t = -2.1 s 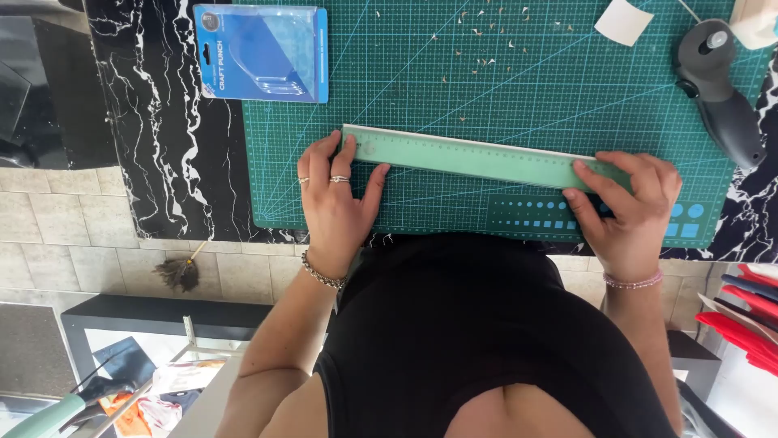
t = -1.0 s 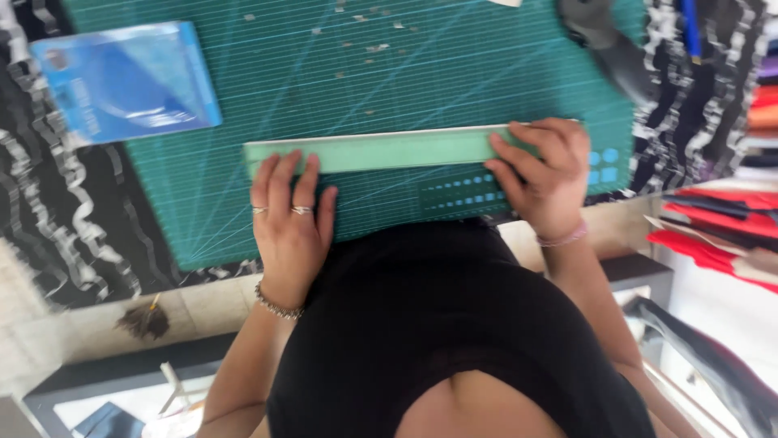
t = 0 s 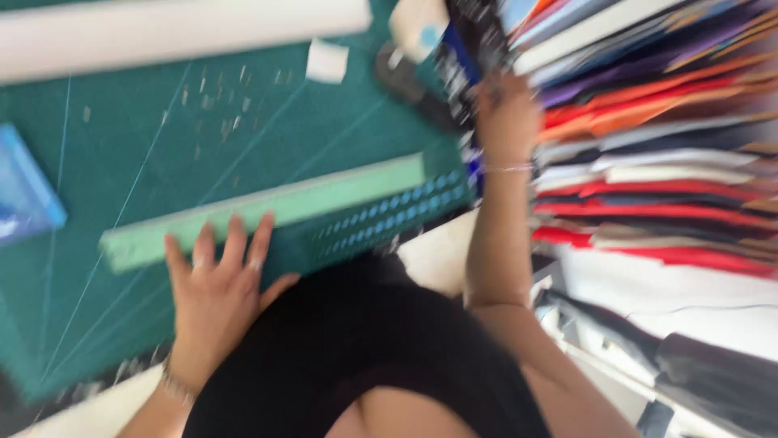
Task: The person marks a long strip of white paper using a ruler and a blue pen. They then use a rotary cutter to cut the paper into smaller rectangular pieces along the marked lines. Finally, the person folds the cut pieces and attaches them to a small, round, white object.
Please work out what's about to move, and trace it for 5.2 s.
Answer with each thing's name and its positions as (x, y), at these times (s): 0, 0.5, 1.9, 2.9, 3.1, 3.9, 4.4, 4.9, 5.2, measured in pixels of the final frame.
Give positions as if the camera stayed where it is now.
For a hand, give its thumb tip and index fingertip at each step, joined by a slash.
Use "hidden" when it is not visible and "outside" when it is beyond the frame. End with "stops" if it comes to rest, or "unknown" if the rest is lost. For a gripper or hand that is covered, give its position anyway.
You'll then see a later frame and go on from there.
blue pen: hidden hidden (168, 169) (213, 152) (213, 152) (270, 128) (272, 140) (269, 142) (292, 122)
right hand: (484, 86)/(497, 75) (511, 72)/(510, 72) (145, 220)/(149, 219) (195, 207)/(202, 201) (195, 207)/(200, 199) (241, 186)/(257, 176) (243, 194)/(252, 186) (244, 196)/(252, 187) (260, 177)/(271, 167)

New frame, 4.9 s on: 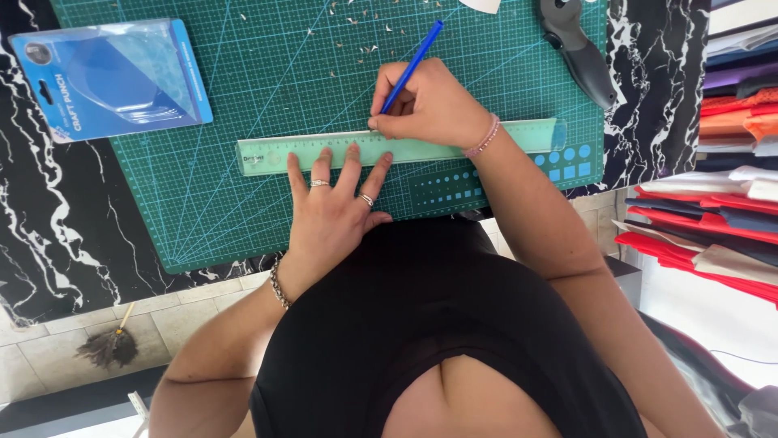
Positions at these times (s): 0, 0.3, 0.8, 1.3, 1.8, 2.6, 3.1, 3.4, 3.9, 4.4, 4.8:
translucent green ruler: (406, 146) (406, 145) (401, 146) (399, 147) (401, 147) (395, 147) (396, 146) (397, 147) (392, 148) stops
blue pen: (410, 69) (439, 49) (459, 65) (458, 66) (522, 58) (515, 78) (514, 78) (515, 79) (570, 84) (561, 88) (561, 90)
left hand: (389, 219)/(389, 155) (387, 219)/(388, 156) (405, 212)/(412, 151) (413, 212)/(411, 148) (412, 202)/(411, 149) (416, 206)/(432, 152) (415, 205)/(433, 152) stops
right hand: (368, 125)/(380, 117) (390, 108)/(403, 99) (410, 121)/(423, 113) (409, 120)/(422, 112) (457, 104)/(473, 100) (452, 117)/(468, 114) (452, 116)/(467, 113) (453, 117)/(469, 114) (498, 113)/(515, 110) (493, 117)/(508, 115) (492, 117)/(510, 114)

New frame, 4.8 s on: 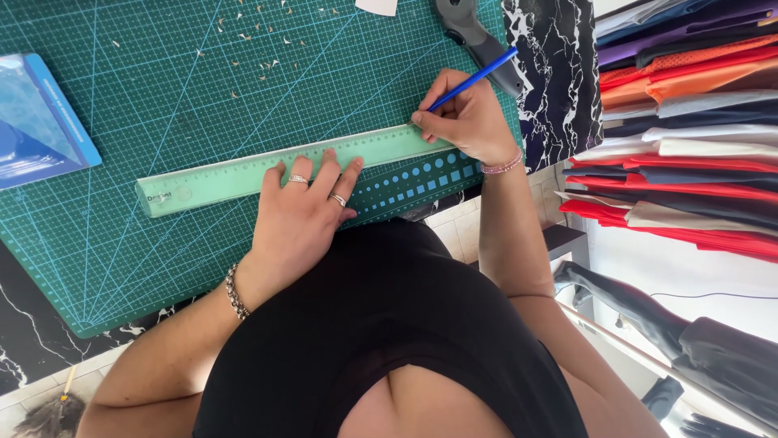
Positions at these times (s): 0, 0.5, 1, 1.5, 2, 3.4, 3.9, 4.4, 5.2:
translucent green ruler: (314, 161) (316, 159) (314, 161) (313, 161) (315, 161) (324, 151) (350, 148) (342, 145) (397, 166)
blue pen: (470, 82) (506, 82) (512, 87) (509, 87) (526, 83) (556, 55) stops
dark gray rotary cutter: (478, 43) (478, 43) (478, 43) (478, 43) (478, 43) (549, 54) (516, 109) (529, 89) (602, 194)
left hand: (351, 208)/(357, 160) (351, 206)/(356, 162) (350, 207)/(356, 161) (351, 205)/(356, 161) (351, 205)/(357, 161) (333, 167)/(337, 123) (359, 166)/(357, 122) (355, 163)/(355, 118) (275, 190)/(214, 109)
right hand: (410, 116)/(426, 111) (441, 105)/(457, 102) (448, 109)/(465, 106) (446, 109)/(462, 107) (460, 103)/(473, 97) (521, 89)/(561, 44) (485, 131)/(503, 116) (473, 117)/(497, 92) (548, 174)/(564, 176)

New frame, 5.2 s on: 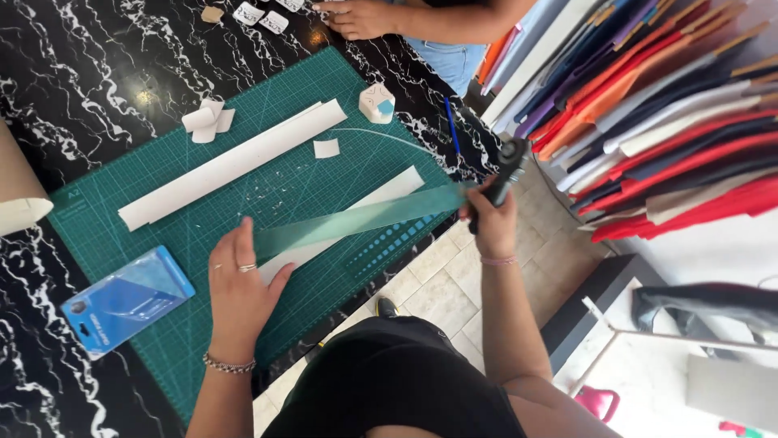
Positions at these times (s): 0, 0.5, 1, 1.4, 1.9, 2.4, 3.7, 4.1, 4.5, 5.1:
translucent green ruler: (361, 220) (315, 212) (263, 267) (253, 303) (244, 314) (242, 320) (244, 312) stops
dark gray rotary cutter: (500, 183) (431, 292) (385, 334) (364, 365) (294, 322) (290, 312) (285, 318) (278, 326) (270, 329) (264, 325)
left hand: (293, 260)/(248, 219) (256, 310)/(224, 260) (260, 333)/(214, 276) (291, 333)/(230, 283) (287, 338)/(232, 291) stops
right hand: (471, 191)/(482, 186) (412, 302)/(422, 290) (370, 352)/(378, 338) (345, 383)/(351, 375) (298, 339)/(303, 299) (298, 325)/(300, 288) (293, 331)/(291, 293) (289, 337)/(281, 301) (286, 342)/(272, 307) (286, 337)/(270, 304)

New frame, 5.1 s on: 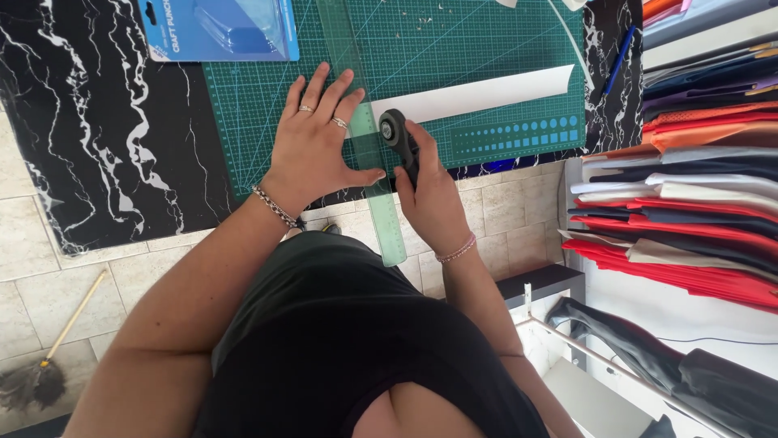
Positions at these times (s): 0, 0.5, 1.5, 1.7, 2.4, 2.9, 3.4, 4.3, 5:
translucent green ruler: (359, 122) (358, 124) (361, 114) (376, 113) (410, 118) (406, 118) stops
dark gray rotary cutter: (402, 144) (397, 142) (416, 198) (448, 196) (464, 133) (457, 129) (456, 124) (445, 139) (426, 116)
left hand: (384, 177)/(360, 92) (383, 178)/(359, 92) (385, 175)/(365, 95) (411, 169)/(382, 93) (432, 162)/(415, 90) (429, 162)/(409, 91) stops
right hand: (401, 170)/(410, 126) (398, 169)/(405, 126) (390, 219)/(412, 209) (418, 216)/(439, 201) (466, 156)/(468, 132) (458, 151)/(460, 130) (456, 149)/(459, 129) (447, 161)/(447, 138) (423, 140)/(436, 135)

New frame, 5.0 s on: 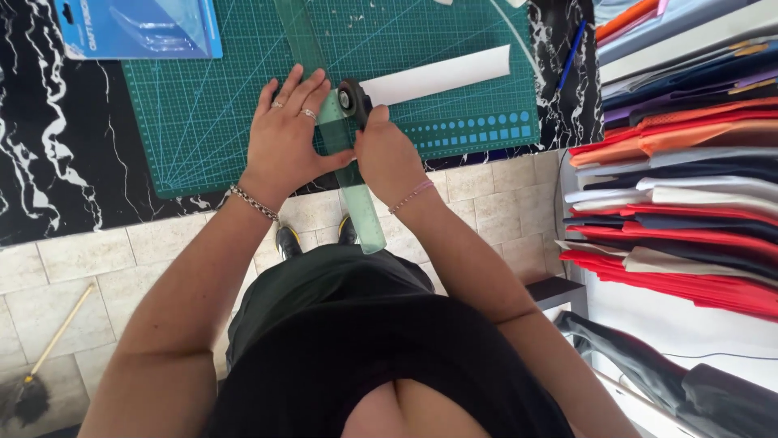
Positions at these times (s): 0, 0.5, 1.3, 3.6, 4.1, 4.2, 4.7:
translucent green ruler: (327, 108) (338, 139) (417, 164) (467, 200) (468, 213) (471, 217) (456, 217)
dark gray rotary cutter: (360, 109) (378, 124) (462, 246) (487, 271) (487, 278) (489, 282) (480, 281)
small white paper rectangle: hidden (353, 110) (309, 102) (277, 97) stops
left hand: (356, 151)/(326, 84) (357, 163)/(333, 94) (311, 112)/(293, 65) (335, 240)/(342, 224) (392, 233)/(386, 217) (400, 239)/(392, 223) outside/(444, 412)
right hand: (359, 134)/(372, 129) (359, 150)/(391, 140) (428, 266)/(450, 263) (453, 283)/(467, 279) (454, 291)/(469, 290) (454, 293)/(469, 291) (448, 295)/(463, 290)

